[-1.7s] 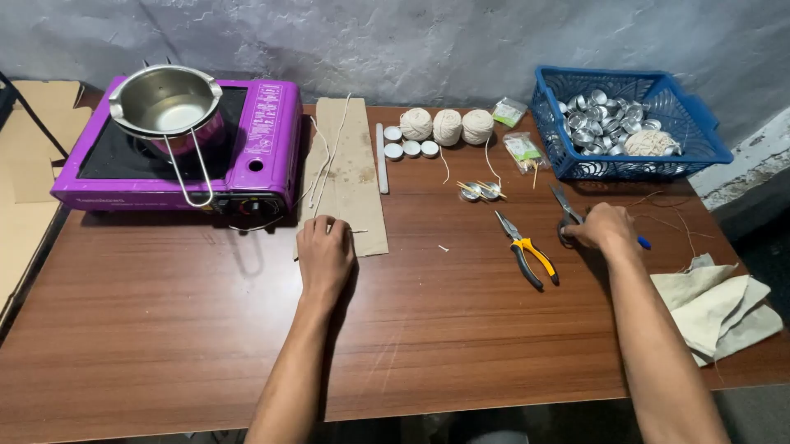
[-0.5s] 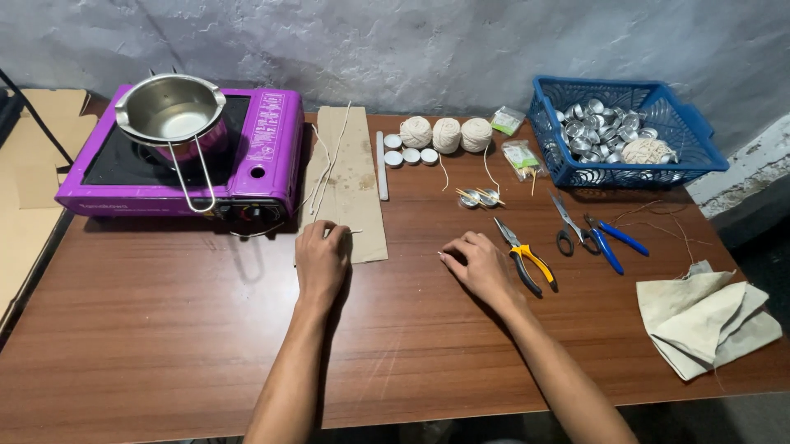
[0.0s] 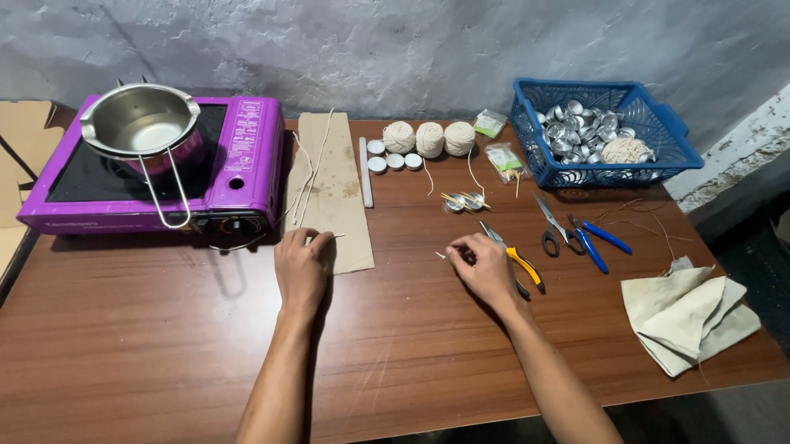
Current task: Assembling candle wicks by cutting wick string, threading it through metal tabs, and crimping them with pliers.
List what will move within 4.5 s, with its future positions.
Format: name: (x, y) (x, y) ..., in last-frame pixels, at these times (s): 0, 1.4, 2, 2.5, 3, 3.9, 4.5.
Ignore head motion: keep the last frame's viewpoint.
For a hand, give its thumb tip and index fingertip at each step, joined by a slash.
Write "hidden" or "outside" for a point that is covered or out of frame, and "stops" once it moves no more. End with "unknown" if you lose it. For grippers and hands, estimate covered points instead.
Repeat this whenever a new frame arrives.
left hand: (326, 249)/(330, 239) (342, 241)/(343, 235) (340, 242)/(342, 235) stops
right hand: (450, 250)/(452, 247) (515, 176)/(516, 176) (523, 183)/(524, 183) (517, 184)/(522, 180) (522, 181)/(521, 182) (531, 189)/(531, 186) (519, 183)/(524, 183)

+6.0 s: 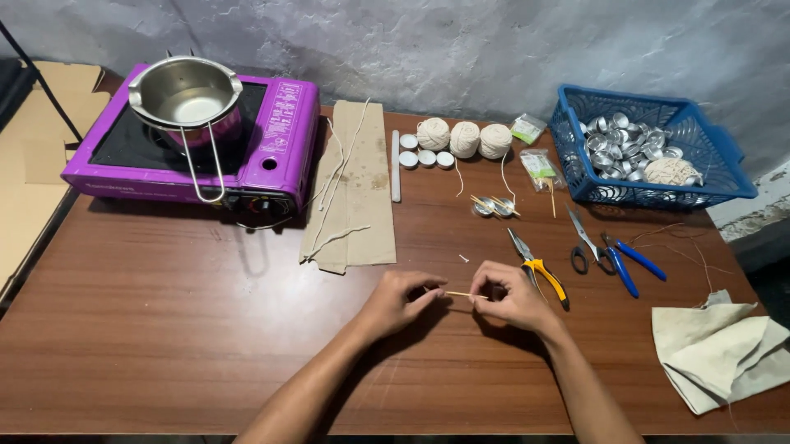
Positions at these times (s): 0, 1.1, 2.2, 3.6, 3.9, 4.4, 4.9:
short white wick piece: (463, 258) (463, 258) (463, 258) (472, 255) (476, 262) (466, 267) (454, 274)
pair of wooden toothpicks: (456, 294) (452, 297) (452, 291) (448, 273) stops
left hand: (441, 293)/(447, 283) (442, 302)/(449, 289) (443, 298)/(448, 289) (435, 281)/(435, 280) stops
right hand: (472, 301)/(472, 297) (464, 299)/(460, 298) (463, 294)/(460, 292) (478, 260)/(477, 259) (484, 264)/(481, 266) (472, 269)/(469, 268) (460, 275)/(460, 274)

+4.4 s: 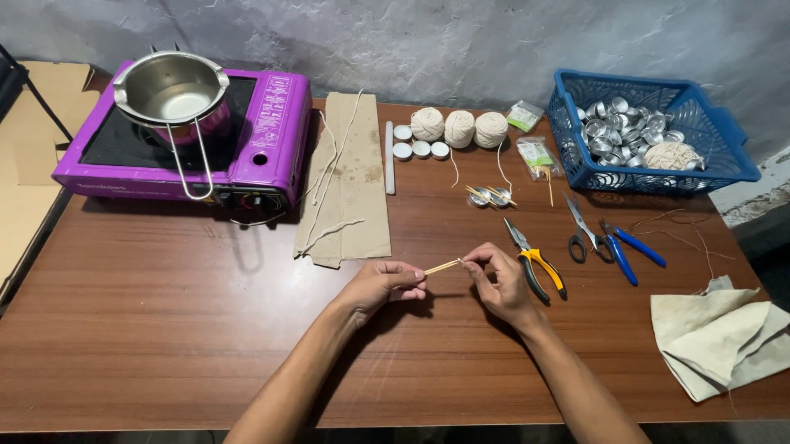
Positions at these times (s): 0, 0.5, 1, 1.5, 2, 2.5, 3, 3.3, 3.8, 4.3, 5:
short white wick piece: (460, 260) (448, 267) (444, 268) (443, 278) stops
left hand: (423, 275)/(424, 277) (426, 276)/(427, 278) (426, 276)/(426, 279) (424, 283)/(423, 284) (424, 285)/(426, 285) (432, 290)/(431, 290) (426, 291)/(430, 290) (424, 290)/(427, 290) (428, 293)/(427, 292) stops
right hand: (466, 262)/(463, 262) (454, 269)/(454, 268) (450, 279)/(453, 256) (450, 278)/(440, 275) (452, 281)/(447, 277) (449, 279)/(443, 276) (448, 281)/(443, 277) stops

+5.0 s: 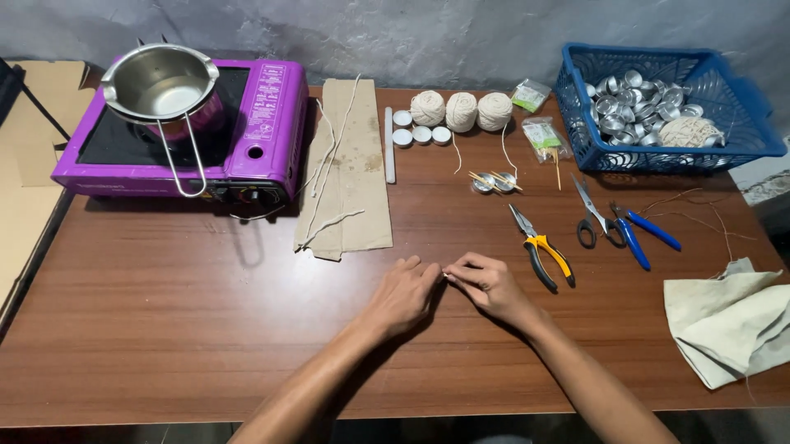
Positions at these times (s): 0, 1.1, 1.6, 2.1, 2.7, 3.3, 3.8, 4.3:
left hand: (430, 287)/(429, 286) (431, 277)/(436, 269) (439, 271)/(432, 275) (438, 276)/(430, 276) (427, 277)/(430, 272) (429, 277)/(431, 276) stops

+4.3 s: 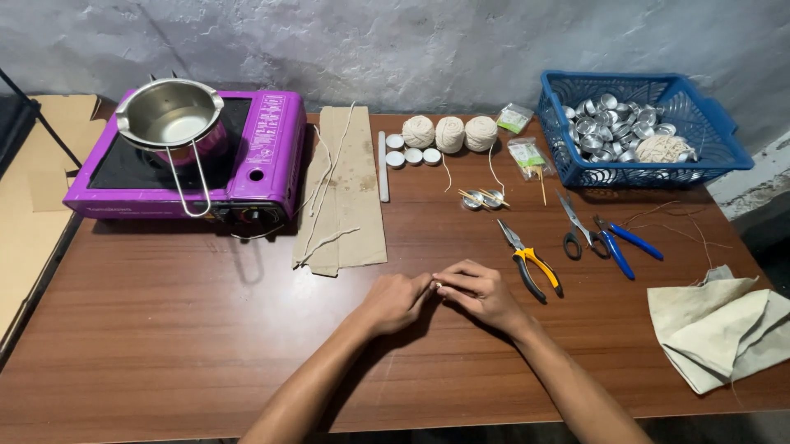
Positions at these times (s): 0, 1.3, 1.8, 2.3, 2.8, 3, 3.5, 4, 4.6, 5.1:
right hand: (439, 288)/(433, 279) (440, 288)/(434, 286) (439, 288)/(431, 283) (440, 288)/(431, 282) (442, 290)/(432, 281) (442, 289)/(430, 279) (441, 290)/(432, 283) (440, 288)/(431, 282) (442, 291)/(432, 283) (606, 217)/(602, 209)

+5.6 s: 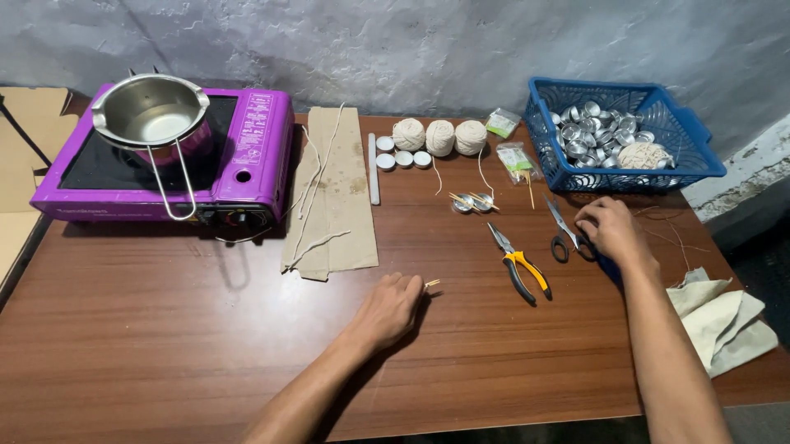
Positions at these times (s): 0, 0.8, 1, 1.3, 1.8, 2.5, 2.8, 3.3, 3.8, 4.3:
blue-handled cutters: (609, 265) (604, 244) stops
right hand: (580, 223)/(578, 220) (471, 252)/(465, 246) (448, 269)/(444, 265) (442, 281)/(435, 265) (432, 283)/(422, 279) (441, 290)/(427, 275) (441, 290)/(428, 277) (440, 293)/(431, 281) (441, 292)/(435, 286) (438, 291)/(431, 278)

